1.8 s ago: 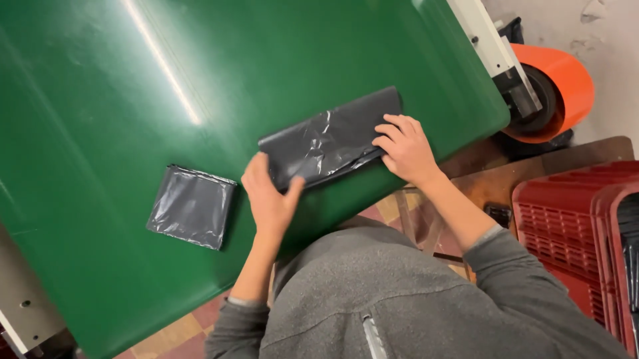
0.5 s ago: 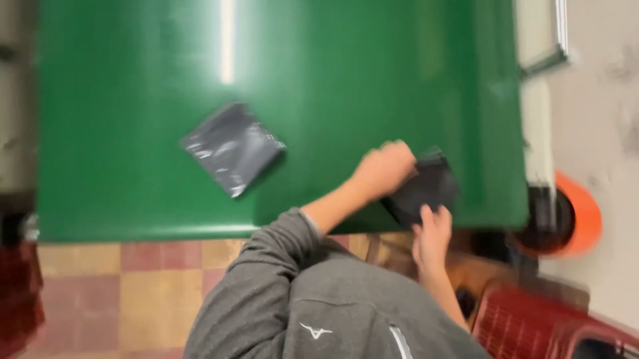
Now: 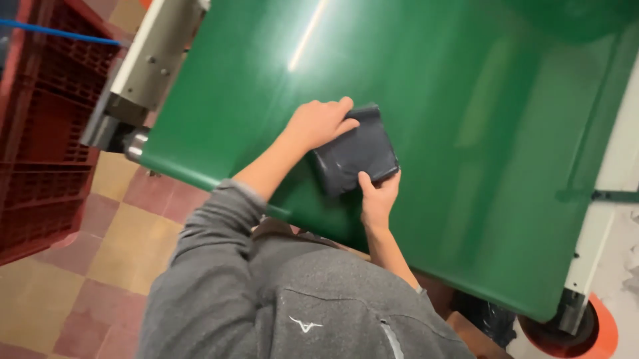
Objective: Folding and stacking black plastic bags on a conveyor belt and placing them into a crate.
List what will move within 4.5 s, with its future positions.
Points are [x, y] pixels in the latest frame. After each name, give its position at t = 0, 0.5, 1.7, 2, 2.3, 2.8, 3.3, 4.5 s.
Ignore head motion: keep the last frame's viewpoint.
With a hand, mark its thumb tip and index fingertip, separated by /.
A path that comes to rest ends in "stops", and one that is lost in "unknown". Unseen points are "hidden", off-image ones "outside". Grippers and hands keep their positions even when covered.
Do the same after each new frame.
black plastic bag: [357, 152] [343, 160] outside outside outside outside stops
black plastic bag: [341, 141] [353, 166] [35, 113] [22, 127] hidden hidden hidden hidden
black plastic bag: hidden hidden hidden outside outside outside [268, 181] [293, 184]
left hand: [356, 123]/[341, 109] [339, 141]/[330, 116] outside outside outside [49, 200]/[37, 188] [243, 250]/[259, 222] [281, 127]/[277, 119]
right hand: [359, 175]/[382, 157] [339, 174]/[373, 156] outside outside outside [240, 244]/[243, 233] [301, 255]/[299, 245] [347, 164]/[356, 165]

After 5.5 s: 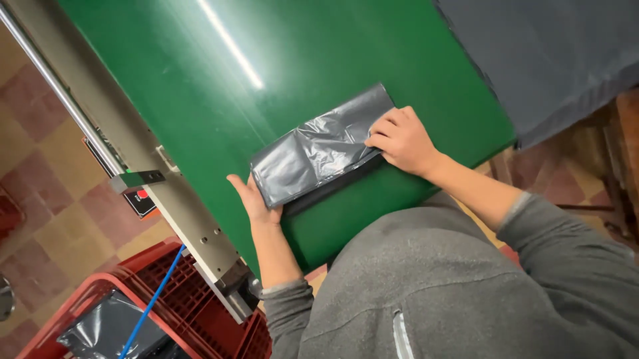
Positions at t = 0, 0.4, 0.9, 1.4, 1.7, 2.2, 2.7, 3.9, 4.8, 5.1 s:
black plastic bag: [321, 148] [331, 151] [363, 178] [363, 181] [370, 159] [381, 157] [372, 170] stops
black plastic bag: [549, 55] [549, 55] [549, 55] [549, 55] [549, 55] [549, 55] [562, 43] [514, 21] [591, 17] [607, 50]
left hand: [229, 176]/[266, 154] [310, 214]/[298, 202] [344, 162]/[350, 173] [334, 147]/[352, 171] [317, 141]/[352, 168] [375, 147]/[355, 153] [531, 175]/[560, 151] [450, 12]/[426, 4] [490, 102]/[487, 98] [572, 83]/[553, 90]
right hand: [381, 145]/[372, 142] [384, 164]/[379, 159] [384, 215]/[374, 209] [379, 236]/[363, 220] [383, 209]/[377, 205] [455, 188]/[437, 195] [550, 183]/[542, 158] outside [610, 55]/[603, 32] [566, 116]/[553, 104]

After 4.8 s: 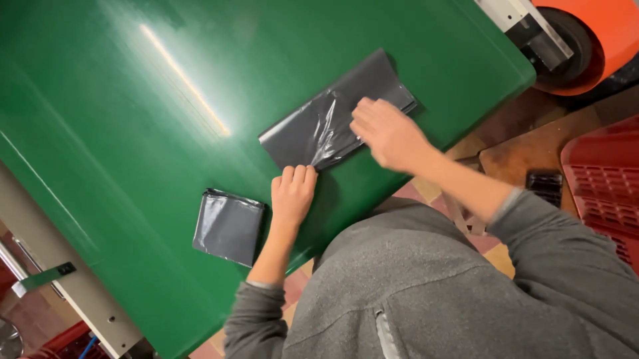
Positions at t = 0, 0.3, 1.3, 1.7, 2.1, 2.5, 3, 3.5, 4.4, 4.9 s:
black plastic bag: [229, 227] [229, 227] [229, 227] [268, 241] [283, 270] outside outside outside hidden hidden
black plastic bag: [337, 115] [355, 142] [251, 271] [238, 276] [263, 303] outside outside outside outside outside
black plastic bag: hidden hidden hidden hidden hidden hidden hidden outside outside [227, 267]
left hand: [310, 175]/[307, 171] [352, 162]/[348, 166] [244, 251]/[224, 247] [236, 241]/[220, 239] [250, 272]/[237, 268] outside outside outside [286, 349]/[261, 319] [276, 325]/[274, 313]
right hand: [369, 140]/[356, 124] [365, 187]/[351, 177] [300, 238]/[299, 209] [276, 257]/[278, 236] [282, 274]/[263, 244] outside outside outside [323, 269]/[324, 262] [302, 312]/[292, 307]

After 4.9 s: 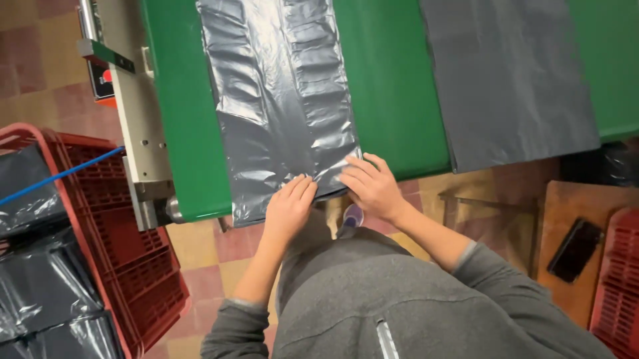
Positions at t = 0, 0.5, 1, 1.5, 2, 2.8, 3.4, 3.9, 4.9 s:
black plastic bag: [282, 105] [310, 102] [318, 89] [316, 90] [319, 96] [339, 125] [363, 121] [340, 141] [340, 141]
black plastic bag: [509, 80] [509, 80] [509, 80] [509, 80] [509, 80] [509, 80] [509, 80] [508, 52] [492, 56]
left hand: [308, 199]/[312, 183] [245, 143]/[243, 139] [242, 47]/[228, 43] [245, 42]/[231, 38] [254, 70]/[285, 71] [307, 178]/[303, 174] [347, 100]/[332, 105] [479, 182]/[506, 158] outside
right hand: [348, 192]/[345, 175] [393, 111]/[394, 100] [335, 23]/outside [331, 19]/outside [339, 23]/[342, 16] [341, 168]/[333, 152] [385, 142]/[388, 145] [557, 176]/[569, 130] outside

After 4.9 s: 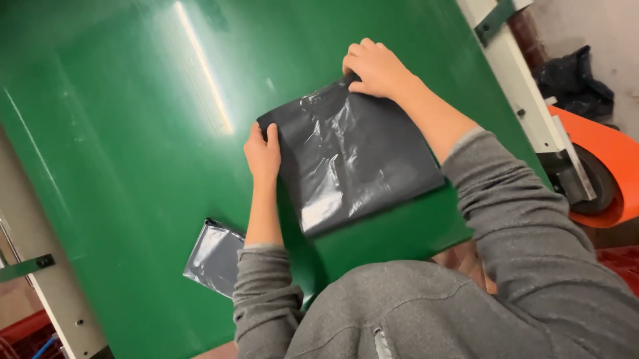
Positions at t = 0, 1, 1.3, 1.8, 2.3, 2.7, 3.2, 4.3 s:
black plastic bag: [215, 259] [215, 259] [215, 259] [215, 259] [215, 259] [215, 259] [259, 269] outside
black plastic bag: [349, 155] [364, 174] [368, 176] [384, 190] [393, 189] [289, 264] [246, 280] outside
left hand: [273, 123]/[265, 122] [304, 203]/[283, 185] [334, 232]/[331, 224] [362, 175]/[370, 206] [366, 192]/[354, 184] [243, 303]/[230, 295] [222, 285]/[202, 277] outside
right hand: [351, 90]/[350, 76] [404, 197]/[402, 197] [408, 208]/[404, 204] [386, 249]/[372, 241] [407, 218]/[411, 218] [296, 281]/[305, 255] [254, 302]/[260, 276] outside

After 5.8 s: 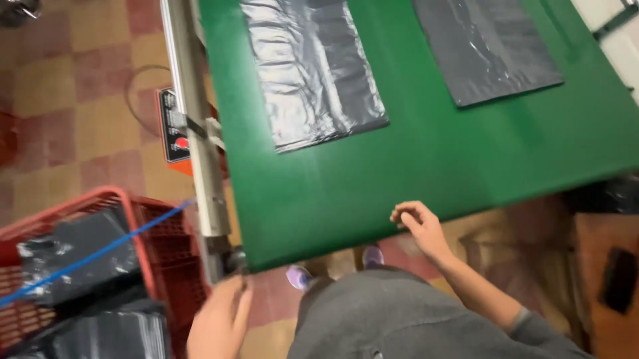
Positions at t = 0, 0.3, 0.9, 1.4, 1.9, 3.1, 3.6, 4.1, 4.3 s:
black plastic bag: [315, 68] [315, 68] [328, 165] [362, 167] [367, 184] [377, 181] [388, 187] [399, 196] [398, 203]
left hand: [249, 295]/[239, 281] [339, 261]/[324, 238] [367, 246]/[361, 221] [327, 271]/[332, 258] [310, 149]/[306, 144] [294, 175]/[335, 167] [404, 192]/[395, 162] [371, 233]/[365, 227] [393, 181]/[389, 206]
right hand: [402, 217]/[395, 213] [432, 216]/[427, 205] [417, 217]/[425, 208] [451, 238]/[443, 225] [440, 105]/[413, 128] [444, 188]/[440, 182] [384, 188]/[388, 154] [397, 251]/[393, 212] [410, 246]/[398, 231]

